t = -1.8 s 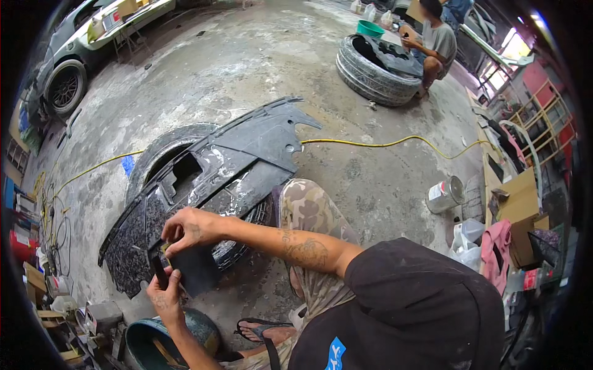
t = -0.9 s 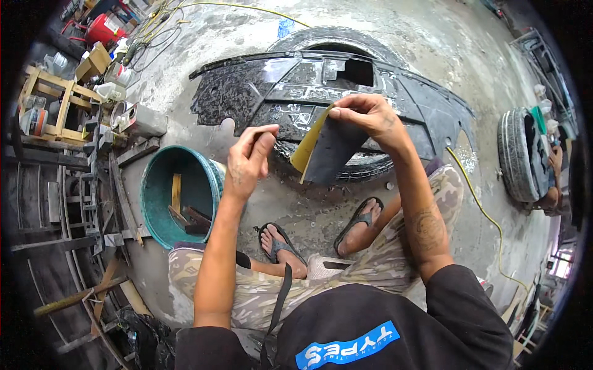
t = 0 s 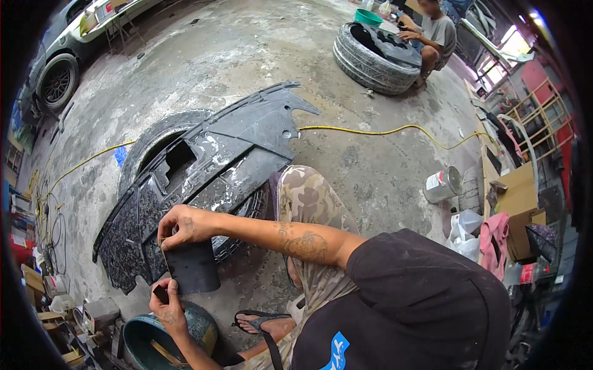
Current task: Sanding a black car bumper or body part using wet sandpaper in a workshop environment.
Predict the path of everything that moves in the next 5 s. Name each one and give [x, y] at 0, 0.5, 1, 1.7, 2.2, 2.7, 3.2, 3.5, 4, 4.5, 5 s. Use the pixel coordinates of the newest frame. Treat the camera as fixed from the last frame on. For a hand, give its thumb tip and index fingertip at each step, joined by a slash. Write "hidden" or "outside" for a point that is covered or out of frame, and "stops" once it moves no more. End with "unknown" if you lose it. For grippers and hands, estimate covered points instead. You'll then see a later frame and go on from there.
black sandpaper with yellow backing: [192, 266] [205, 289] [191, 302] hidden hidden hidden [140, 287] [149, 284] [157, 272] [163, 261] [166, 256]
small brown sanding block: [161, 294] [176, 301] [163, 310] hidden hidden hidden hidden [126, 296] [135, 290] [152, 282] [147, 282]
left hand: [170, 281]/[172, 283] [173, 288]/[173, 286] [160, 297]/[163, 302] [111, 331]/[108, 329] [149, 297]/[142, 299] [156, 333]/[153, 334] [117, 283]/[119, 288] [124, 283]/[131, 295] [137, 275]/[143, 283] [156, 274]/[146, 269] [160, 272]/[150, 265]
right hand: [165, 249]/[164, 243] [175, 283]/[171, 280] [162, 295]/[157, 289] [160, 280]/[151, 263] [177, 274]/[174, 264] [181, 280]/[177, 269] [151, 270]/[160, 253] [151, 275]/[153, 272] [162, 264]/[162, 256] [164, 256]/[166, 247] [165, 221]/[166, 226]

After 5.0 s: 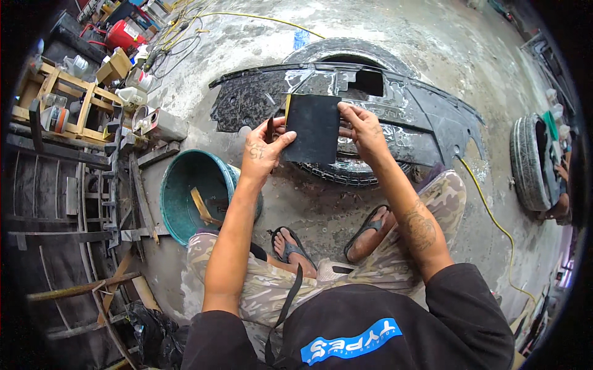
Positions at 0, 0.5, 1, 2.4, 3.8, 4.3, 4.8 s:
black sandpaper with yellow backing: [311, 129] [302, 133] [279, 132] [255, 119] [320, 179] [314, 186] [270, 172]
small brown sanding block: [270, 130] [256, 134] [238, 141] [213, 133] [293, 150] [277, 148] [223, 140]
left hand: [295, 134]/[287, 121] [283, 138]/[276, 125] [260, 138]/[252, 126] [235, 125]/[226, 125] [309, 158]/[311, 144] [300, 158]/[296, 156] [246, 139]/[241, 142]
right hand: [343, 105]/[333, 109] [331, 105]/[325, 109] [303, 111]/[295, 118] [274, 144]/[274, 157] [323, 154]/[322, 149] [308, 158]/[309, 154] [251, 143]/[254, 139]

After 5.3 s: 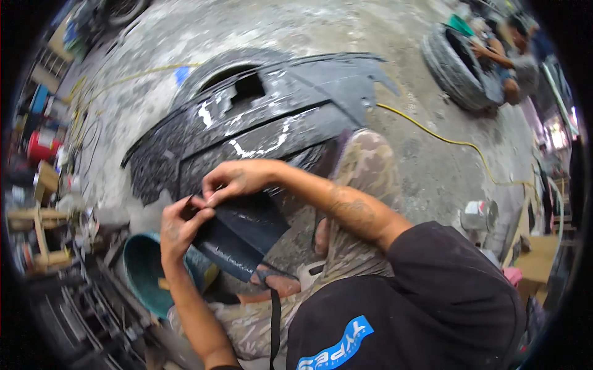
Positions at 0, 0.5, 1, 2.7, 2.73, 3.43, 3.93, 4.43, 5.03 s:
black sandpaper with yellow backing: [239, 233] [257, 230] [246, 224] [209, 178] [209, 177] [161, 234] [146, 245] [134, 253] [143, 163]
black sandpaper with yellow backing: hidden hidden hidden [241, 153] [242, 151] [257, 132] [250, 157] [270, 137] [454, 150]
small brown sanding block: [188, 210] [209, 212] [207, 210] [171, 184] [171, 184] [134, 238] [122, 243] [112, 247] [120, 154]
left hand: [210, 212]/[206, 211] [234, 213]/[226, 213] [232, 214]/[224, 213] [173, 171]/[175, 184] [173, 170]/[175, 183] [134, 235]/[135, 240] [199, 240]/[191, 238] [112, 246]/[109, 249] [126, 149]/[121, 157]
right hand: [211, 206]/[212, 202] [236, 210]/[238, 200] [239, 213]/[246, 197] [246, 119]/[249, 118] [247, 118]/[251, 116] [261, 95]/[267, 94] [258, 121]/[264, 117] [267, 116]/[270, 110] [415, 114]/[420, 99]

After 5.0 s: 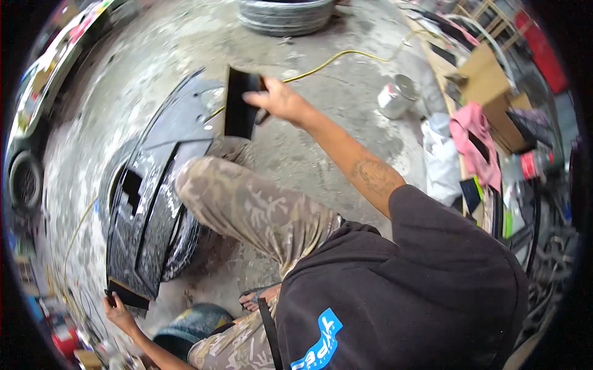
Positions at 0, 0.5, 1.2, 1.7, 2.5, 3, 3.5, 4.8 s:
black sandpaper with yellow backing: [130, 294] [127, 282] [149, 331] [156, 328] outside [194, 351] [171, 363] [226, 301]
black sandpaper with yellow backing: [241, 104] [335, 185] [254, 150] [254, 150] [254, 150] [254, 150] [254, 150] hidden
small brown sanding block: [110, 299] [107, 283] [132, 336] [135, 335] hidden hidden hidden hidden
left hand: [111, 292]/[113, 301] [110, 274]/[110, 281] [132, 327]/[133, 334] [134, 332]/[132, 333] outside [191, 359]/[195, 355] outside/[170, 367] [214, 314]/[214, 311]
right hand: [244, 101]/[245, 86] [347, 184]/[351, 178] [291, 191]/[295, 188] [324, 213]/[322, 211] [317, 194]/[311, 190] [242, 158]/[234, 156] [142, 169]/[142, 175] [152, 223]/[146, 213]

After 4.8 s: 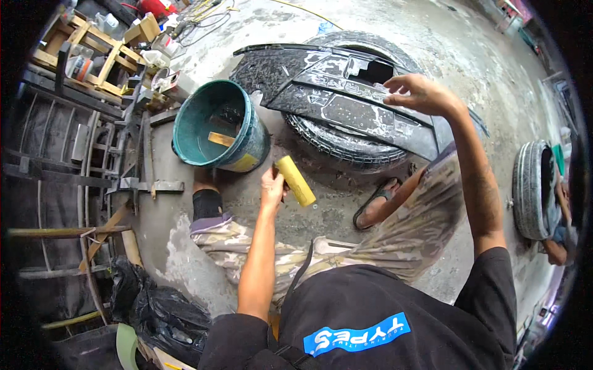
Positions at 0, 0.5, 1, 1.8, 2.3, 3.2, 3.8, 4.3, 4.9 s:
black sandpaper with yellow backing: [296, 180] [243, 146] [258, 144] [299, 141] [298, 169] [285, 160] [298, 159] [303, 161] [300, 149]
small brown sanding block: hidden hidden hidden hidden [261, 168] [261, 180] [278, 182] stops
left hand: [278, 170]/[280, 168] [233, 138]/[231, 136] [198, 161]/[198, 153] [295, 133]/[290, 128] [267, 159]/[272, 163] [271, 169]/[267, 168] [289, 168]/[285, 169] [286, 167]/[287, 174] [281, 164]/[288, 171]
right hand: [383, 102]/[384, 88] [346, 200]/[345, 185] [333, 195]/[334, 180] [302, 140]/[305, 130] [309, 170]/[294, 151] [297, 184]/[300, 140] [311, 184]/[306, 137] [309, 147]/[321, 154] [314, 138]/[328, 148]

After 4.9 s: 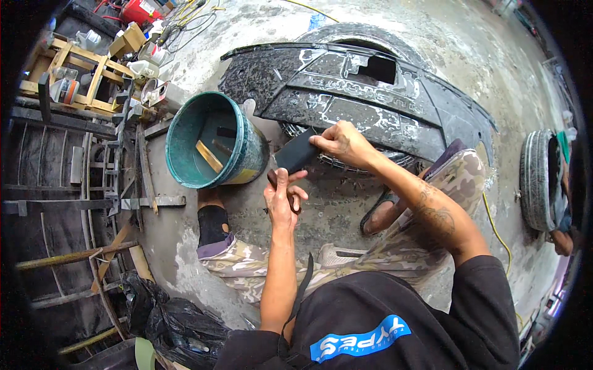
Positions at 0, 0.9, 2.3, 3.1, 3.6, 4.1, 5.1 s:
black sandpaper with yellow backing: [297, 153] [311, 137] [310, 168] [312, 164] [298, 169] [297, 166] [328, 171]
small brown sanding block: [281, 187] [286, 187] [285, 188] [294, 191] [282, 196] [282, 194] [313, 161]
left hand: [279, 169]/[287, 175] [288, 172]/[295, 169] [310, 180]/[300, 181] [311, 175]/[304, 176] [296, 181]/[287, 182] [294, 178]/[286, 180] [322, 156]/[308, 146]
right hand: [312, 141]/[326, 149] [313, 142]/[311, 140] [315, 153]/[312, 158] [319, 149]/[321, 163] [309, 177]/[329, 185] [314, 193]/[323, 201] [322, 138]/[306, 144]

